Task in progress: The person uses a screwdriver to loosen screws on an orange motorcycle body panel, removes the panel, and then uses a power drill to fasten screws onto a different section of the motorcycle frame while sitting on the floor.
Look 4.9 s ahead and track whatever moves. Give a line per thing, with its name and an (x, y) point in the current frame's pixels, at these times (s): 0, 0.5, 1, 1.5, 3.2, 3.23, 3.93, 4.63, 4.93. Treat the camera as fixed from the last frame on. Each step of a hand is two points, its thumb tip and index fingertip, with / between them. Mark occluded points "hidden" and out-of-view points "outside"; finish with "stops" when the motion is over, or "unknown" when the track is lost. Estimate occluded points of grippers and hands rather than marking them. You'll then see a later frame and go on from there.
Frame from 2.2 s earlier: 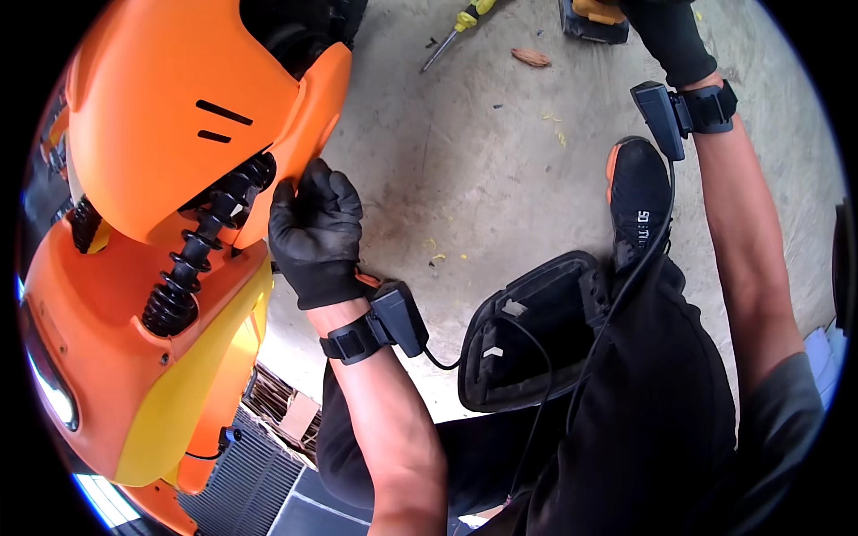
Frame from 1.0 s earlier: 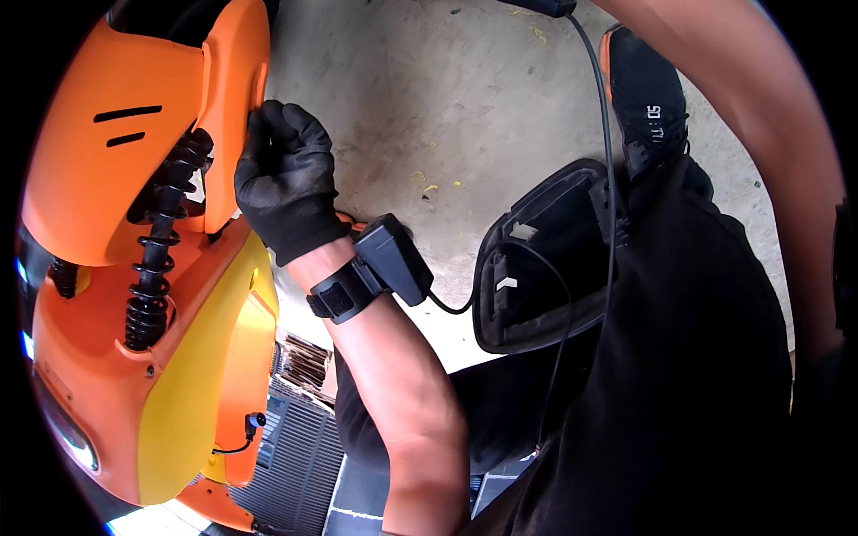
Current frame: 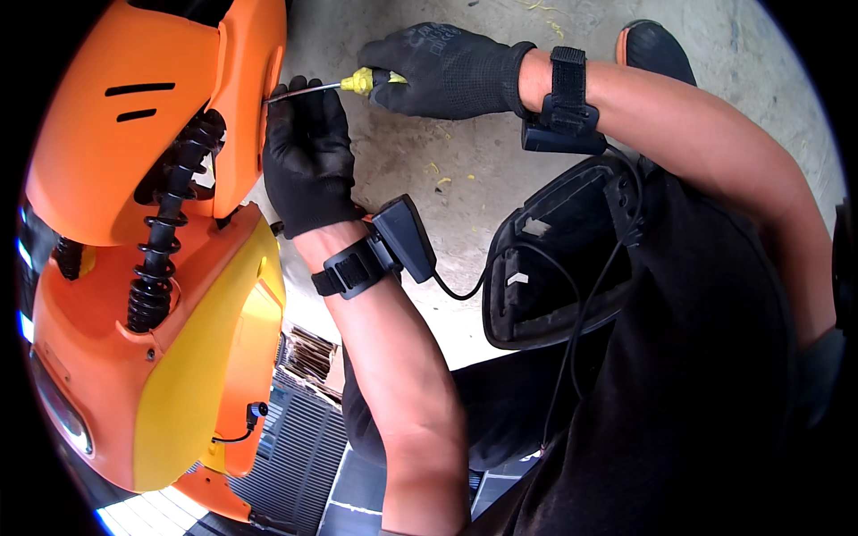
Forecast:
yellow-handled screwdriver: (354, 83) (361, 96) (365, 96) outside (399, 51) (408, 53) (404, 1) (331, 16) outside
left hand: (276, 105)/(285, 91) (285, 110)/(293, 94) (293, 119)/(304, 98) (233, 157)/(259, 119) (282, 122)/(282, 109) (280, 122)/(280, 109) (252, 165)/(234, 158) (263, 157)/(275, 136) (282, 152)/(292, 124)
right hand: (375, 87)/(376, 66) (383, 107)/(387, 87) (391, 103)/(391, 84) (379, 13)/(382, 8) (481, 62)/(421, 22) (481, 62)/(426, 24) outside outside outside

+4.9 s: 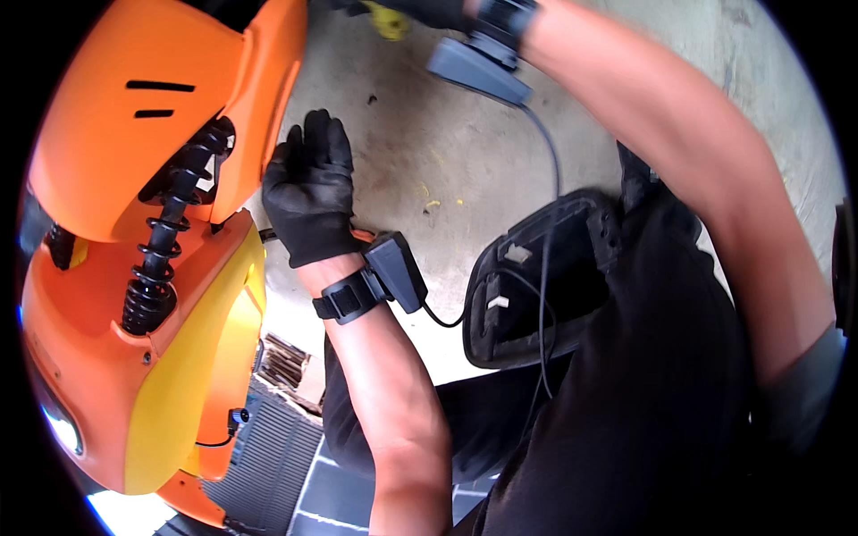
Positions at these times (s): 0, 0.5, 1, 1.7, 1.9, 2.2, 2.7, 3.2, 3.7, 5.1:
yellow-handled screwdriver: (385, 20) (509, 40) (472, 53) hidden hidden hidden hidden hidden hidden outside
left hand: (281, 170)/(292, 144) (351, 146)/(336, 147) (388, 124)/(387, 127) (192, 514)/(164, 495) outside/(152, 531) (127, 480)/(119, 475) (139, 481)/(118, 453) (113, 409)/(128, 393) (98, 412)/(121, 409) (206, 505)/(207, 502)
right hand: (304, 2)/outside (502, 65)/(488, 36) (476, 73)/(466, 47) unknown

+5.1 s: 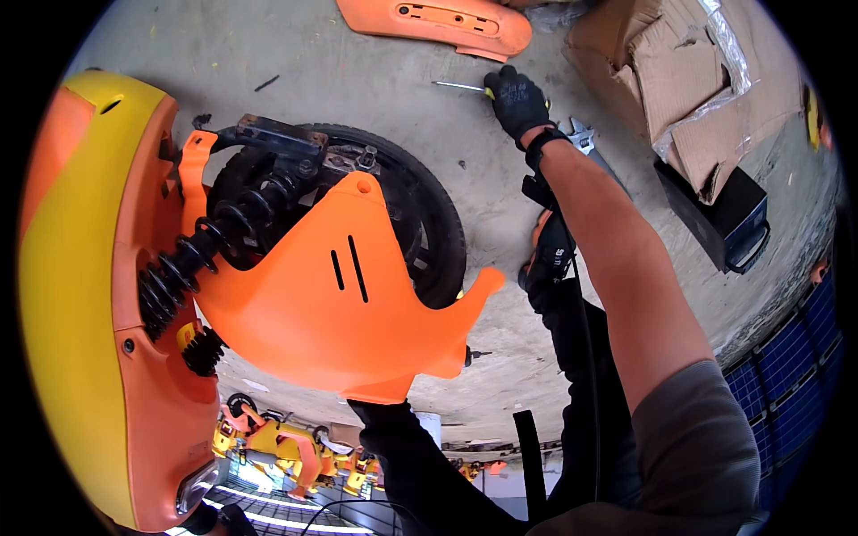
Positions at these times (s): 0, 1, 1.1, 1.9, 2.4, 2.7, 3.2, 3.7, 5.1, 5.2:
yellow-handled screwdriver: (485, 91) outside outside (592, 407) (499, 407) (435, 361) (432, 384) (413, 406) (420, 493) (423, 491)
small cardboard box of screws: hidden outside outside (618, 313) (526, 381) (465, 340) (444, 330) stops
left hand: (163, 460)/(134, 457) (191, 466)/(160, 465) (187, 463)/(157, 461) (130, 455)/(108, 418) (98, 412)/(91, 384) outside/(234, 527) (427, 386)/(424, 365) (407, 405)/(407, 407) (173, 474)/(171, 462) (184, 485)/(181, 474)
right hand: (492, 94)/(487, 88) outside outside (576, 397)/(585, 393) (495, 402)/(501, 398) (435, 361)/(441, 358) (425, 380)/(427, 376) (410, 408)/(419, 402) (413, 490)/(417, 487) (416, 489)/(420, 486)

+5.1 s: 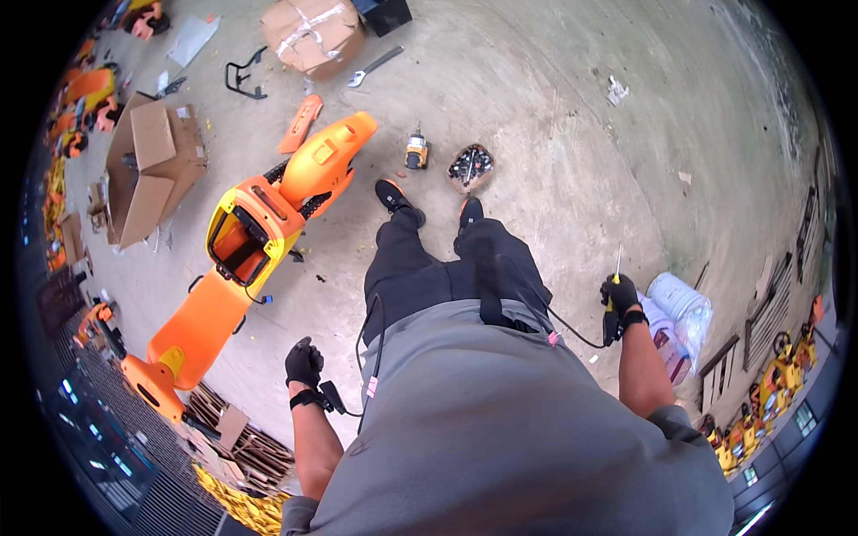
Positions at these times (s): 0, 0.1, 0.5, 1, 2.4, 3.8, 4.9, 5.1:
yellow-handled screwdriver: (617, 280) (619, 276) (615, 237) (595, 270) (435, 243) (409, 205) (401, 211) (401, 211)
left hand: (306, 344)/(307, 337) (311, 345)/(312, 339) (300, 346)/(302, 339) (285, 318)/(292, 315) (314, 327)/(320, 323) (369, 210)/(370, 208) (360, 214)/(363, 210) (363, 215)/(365, 211)
right hand: (603, 283)/(606, 278) (607, 281)/(609, 275) (604, 243)/(608, 231) (584, 275)/(588, 265) (415, 255)/(424, 252) (402, 207)/(408, 202) (387, 211)/(390, 204) (388, 211)/(392, 205)

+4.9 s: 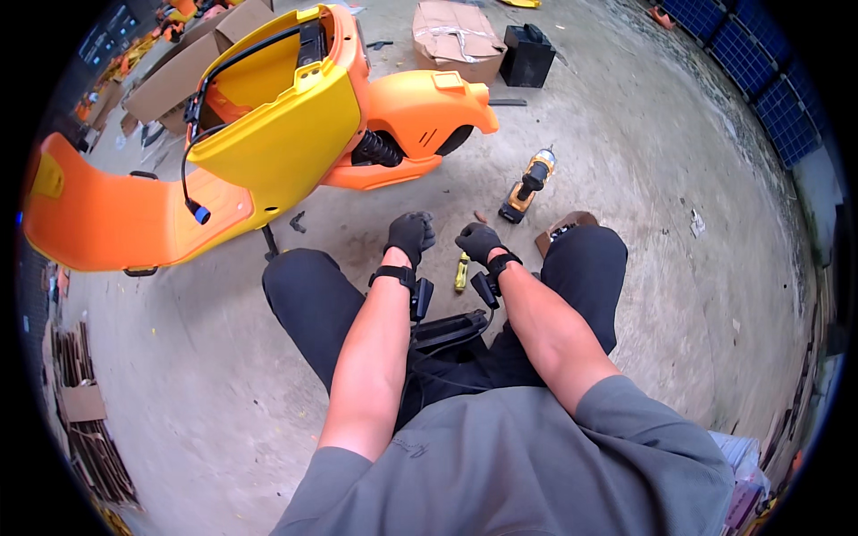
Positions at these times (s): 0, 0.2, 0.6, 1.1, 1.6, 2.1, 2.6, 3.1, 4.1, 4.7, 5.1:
yellow and black cordless drill: (528, 185) (528, 185) (528, 185) (533, 181) (524, 181) (504, 107) (463, 208) (462, 231) (464, 237) stops
left hand: (424, 218)/(431, 214) (428, 220)/(435, 216) (422, 217)/(426, 216) (437, 203)/(438, 206) (418, 212)/(421, 213) (421, 201)/(419, 206) (405, 202)/(406, 205) (423, 206)/(432, 205) (417, 200)/(428, 203) stops
right hand: (459, 240)/(463, 238) (462, 240)/(466, 239) (464, 236)/(467, 231) (512, 197)/(535, 196) (509, 179)/(516, 179) (487, 111)/(488, 104) (486, 222)/(459, 194) (487, 238)/(462, 218) (487, 247)/(461, 225) stops

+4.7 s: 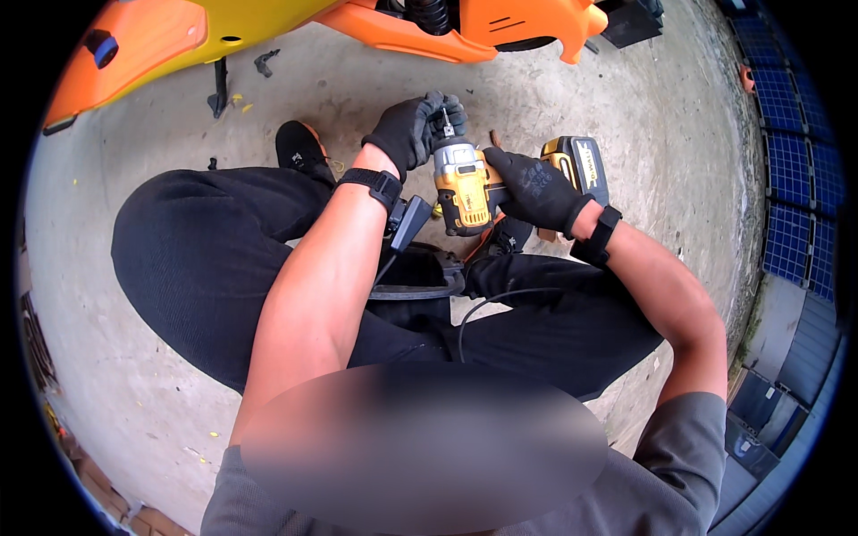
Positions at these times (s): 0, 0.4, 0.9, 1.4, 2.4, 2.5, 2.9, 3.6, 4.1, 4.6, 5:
yellow and black cordless drill: (496, 185) (495, 186) (495, 185) (492, 185) (487, 188) (485, 183) (485, 188) (462, 150) (464, 139) (458, 138) (457, 137)
left hand: (436, 93)/(451, 104) (434, 96)/(450, 105) (435, 95)/(452, 105) (436, 95)/(453, 105) (451, 104)/(466, 110) (454, 96)/(469, 103) (442, 101)/(457, 107) (432, 83)/(442, 88) (437, 70)/(446, 77) stops
right hand: (506, 199)/(489, 159) (506, 199)/(487, 161) (505, 200)/(488, 163) (504, 199)/(487, 162) (493, 214)/(487, 169) (486, 211)/(484, 166) (486, 208)/(485, 166) (458, 167)/(456, 132) (455, 153)/(454, 122) (451, 156)/(452, 120) (448, 155)/(449, 120)

